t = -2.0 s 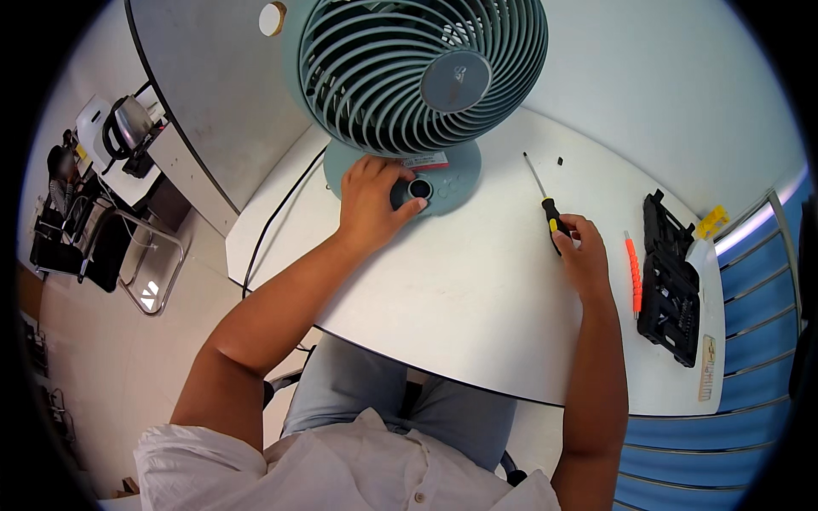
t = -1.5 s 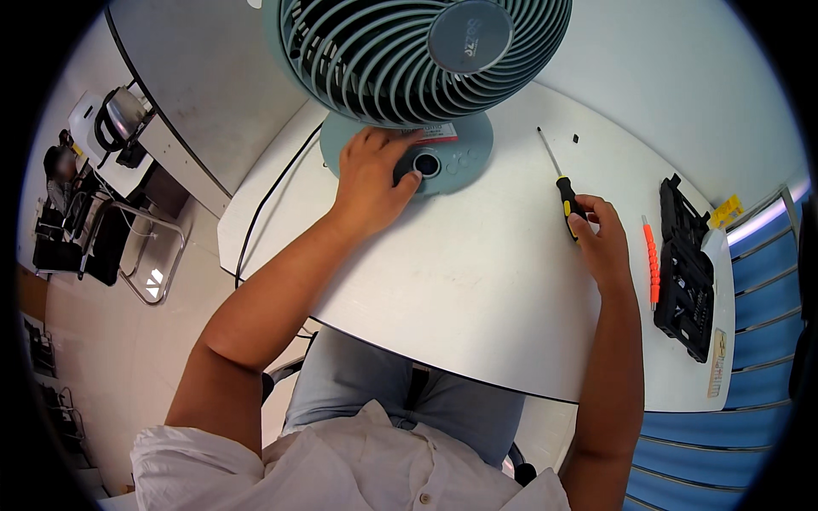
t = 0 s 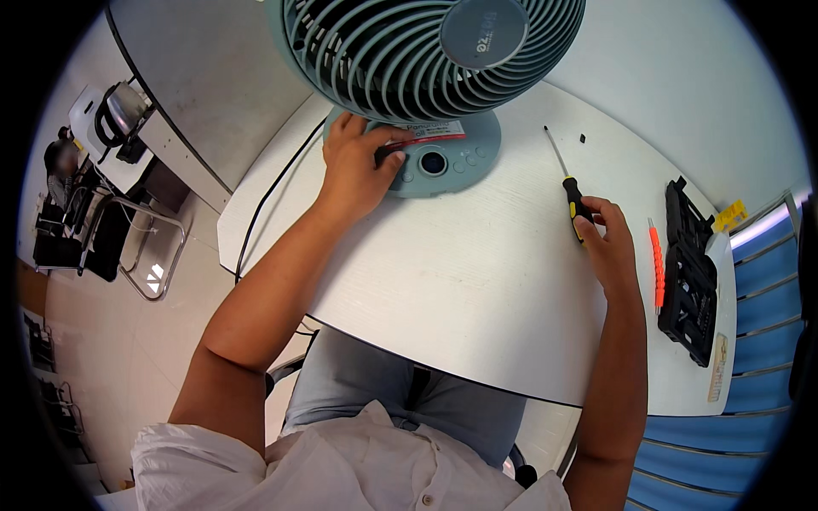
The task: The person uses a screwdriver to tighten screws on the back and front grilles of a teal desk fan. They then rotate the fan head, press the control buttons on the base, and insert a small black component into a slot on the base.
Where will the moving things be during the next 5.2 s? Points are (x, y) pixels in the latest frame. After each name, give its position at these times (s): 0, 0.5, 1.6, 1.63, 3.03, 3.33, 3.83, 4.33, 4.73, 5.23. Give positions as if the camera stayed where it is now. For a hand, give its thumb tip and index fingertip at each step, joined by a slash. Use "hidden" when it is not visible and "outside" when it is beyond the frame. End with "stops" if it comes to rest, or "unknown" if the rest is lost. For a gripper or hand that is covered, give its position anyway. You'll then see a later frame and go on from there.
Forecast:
left hand: (394, 158)/(406, 140) (414, 174)/(424, 150) (400, 181)/(373, 110) (401, 182)/(374, 111) (383, 166)/(371, 100) (372, 169)/(368, 99) (373, 166)/(367, 103) (424, 203)/(439, 170) (438, 217)/(452, 173) (425, 177)/(429, 145)

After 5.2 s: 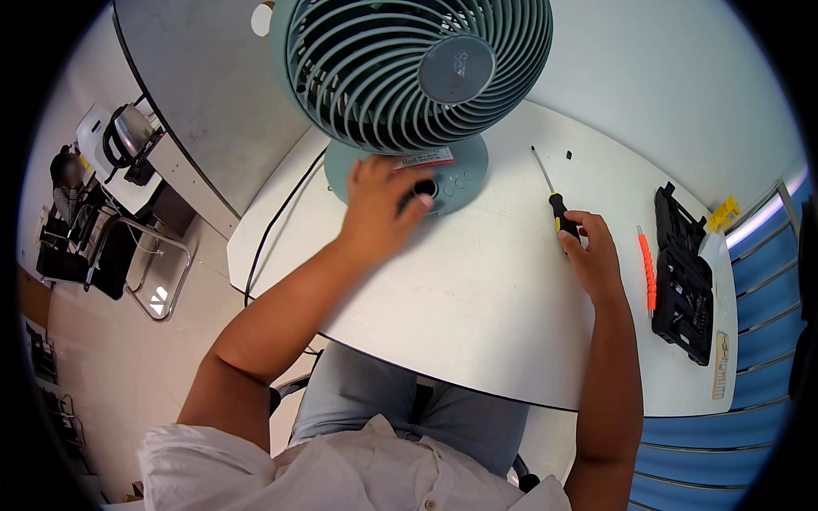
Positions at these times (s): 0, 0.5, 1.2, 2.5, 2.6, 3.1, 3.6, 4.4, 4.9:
left hand: (418, 201)/(420, 171) (358, 152)/(342, 128) (360, 144)/(337, 125) (350, 141)/(342, 126) (352, 141)/(342, 126) (358, 140)/(347, 131) (362, 141)/(351, 129) (349, 138)/(346, 129) (345, 139)/(342, 131)
right hand: (563, 234)/(569, 218) (568, 230)/(576, 208) (477, 218)/(469, 184) (537, 189)/(522, 171) (526, 194)/(510, 175) (482, 215)/(484, 174) (451, 432)/(423, 376) (573, 406)/(534, 378) (629, 302)/(612, 286)

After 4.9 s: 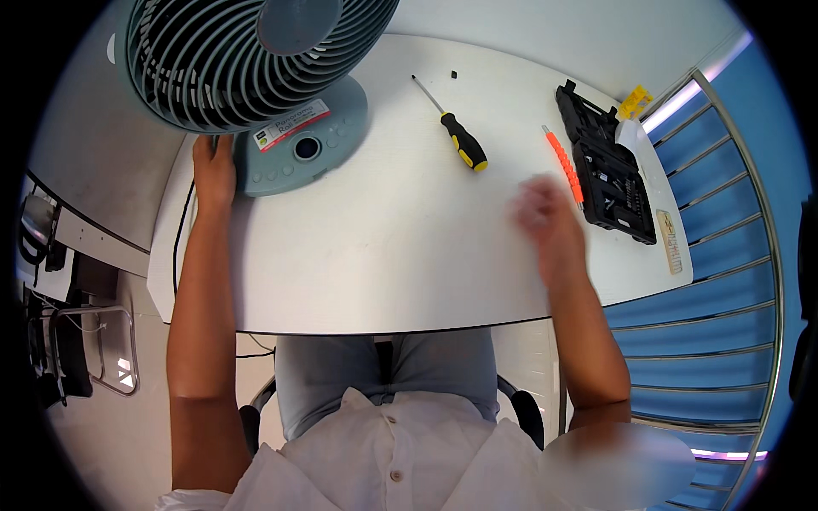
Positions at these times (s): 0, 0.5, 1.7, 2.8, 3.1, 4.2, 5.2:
left hand: (221, 132)/(218, 125) (223, 131)/(217, 123) (243, 134)/(227, 119) stops
right hand: (552, 200)/(530, 189) (602, 167)/(585, 145) (380, 149)/(356, 130) (388, 149)/(358, 114) (393, 156)/(361, 125) (379, 158)/(343, 130) (375, 162)/(351, 135)

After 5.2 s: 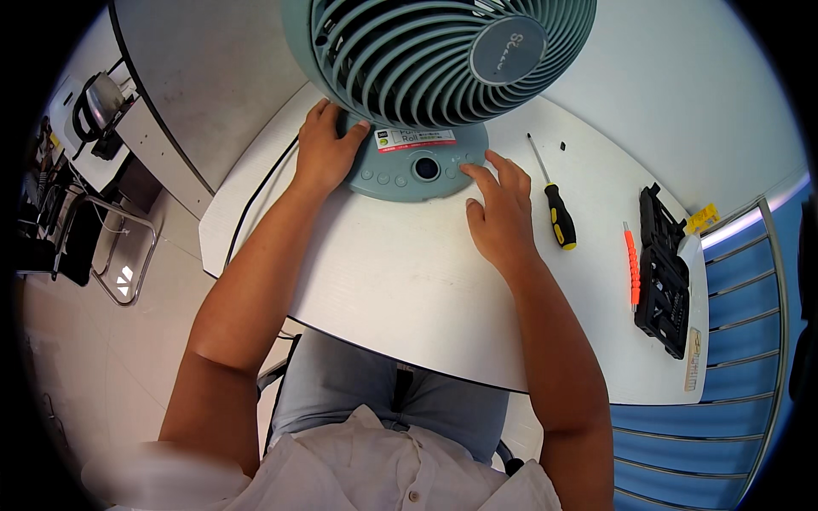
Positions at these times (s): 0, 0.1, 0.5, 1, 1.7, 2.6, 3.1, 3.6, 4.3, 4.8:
right hand: (478, 205)/(465, 170) (479, 206)/(467, 171) (482, 198)/(464, 170) (476, 203)/(454, 179) (475, 209)/(453, 179) (470, 207)/(451, 179) (460, 223)/(432, 206) (461, 228)/(430, 207) (459, 213)/(445, 207) (579, 155)/(566, 145)

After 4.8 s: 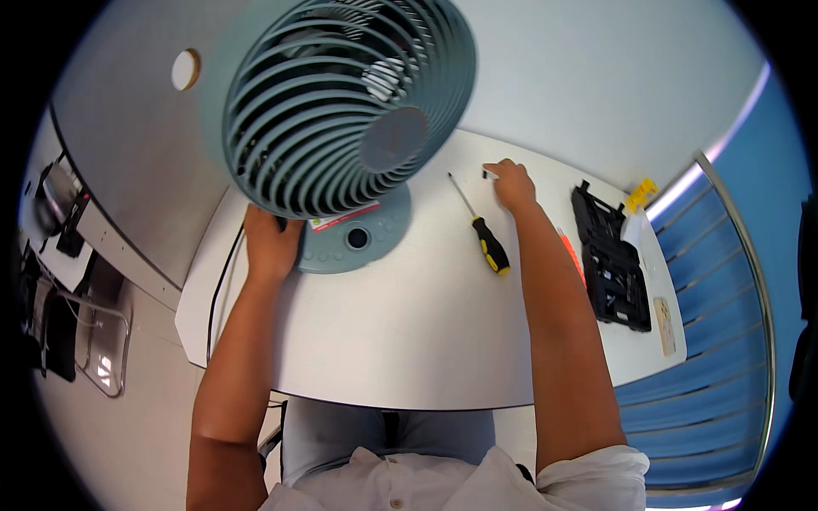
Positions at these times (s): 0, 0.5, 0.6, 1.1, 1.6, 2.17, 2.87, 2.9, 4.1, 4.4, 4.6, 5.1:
small black plastic component: (486, 174) (443, 206) (433, 214) (370, 264) (368, 265) (365, 262) stops
right hand: (501, 176)/(487, 170) (497, 173)/(499, 175) (495, 167)/(493, 168) (380, 265)/(377, 261) (376, 263)/(378, 262) (373, 261)/(379, 258) (376, 261)/(380, 261) (376, 261)/(380, 260) (377, 259)/(373, 255) stops

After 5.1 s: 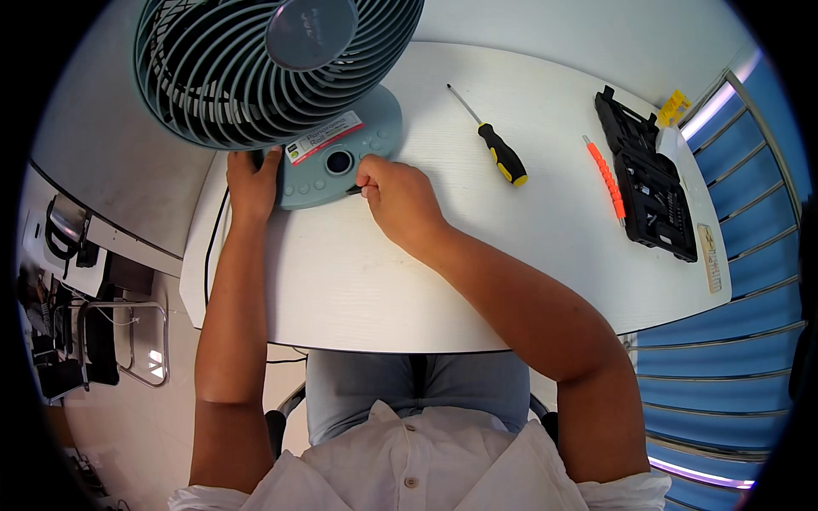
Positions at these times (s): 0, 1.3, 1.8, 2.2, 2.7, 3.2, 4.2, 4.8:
teal desk fan: (289, 87) (289, 87) (289, 87) (281, 75) (257, 61) (237, 79) (234, 94) (233, 96)
small black plastic component: (354, 189) (356, 189) (372, 166) (375, 162) (363, 161) (356, 167) (373, 156) (363, 160)
left hand: (272, 148)/(258, 133) (272, 148)/(256, 131) (303, 187)/(270, 134) (326, 212)/(313, 144) (314, 184)/(302, 128) (312, 183)/(292, 134) (338, 186)/(309, 136) (334, 187)/(308, 136)
right hand: (370, 185)/(365, 184) (371, 189)/(369, 186) (376, 171)/(377, 171) (378, 169)/(378, 168) (366, 168)/(371, 164) (366, 169)/(368, 163) (385, 164)/(383, 151) (373, 164)/(369, 152)

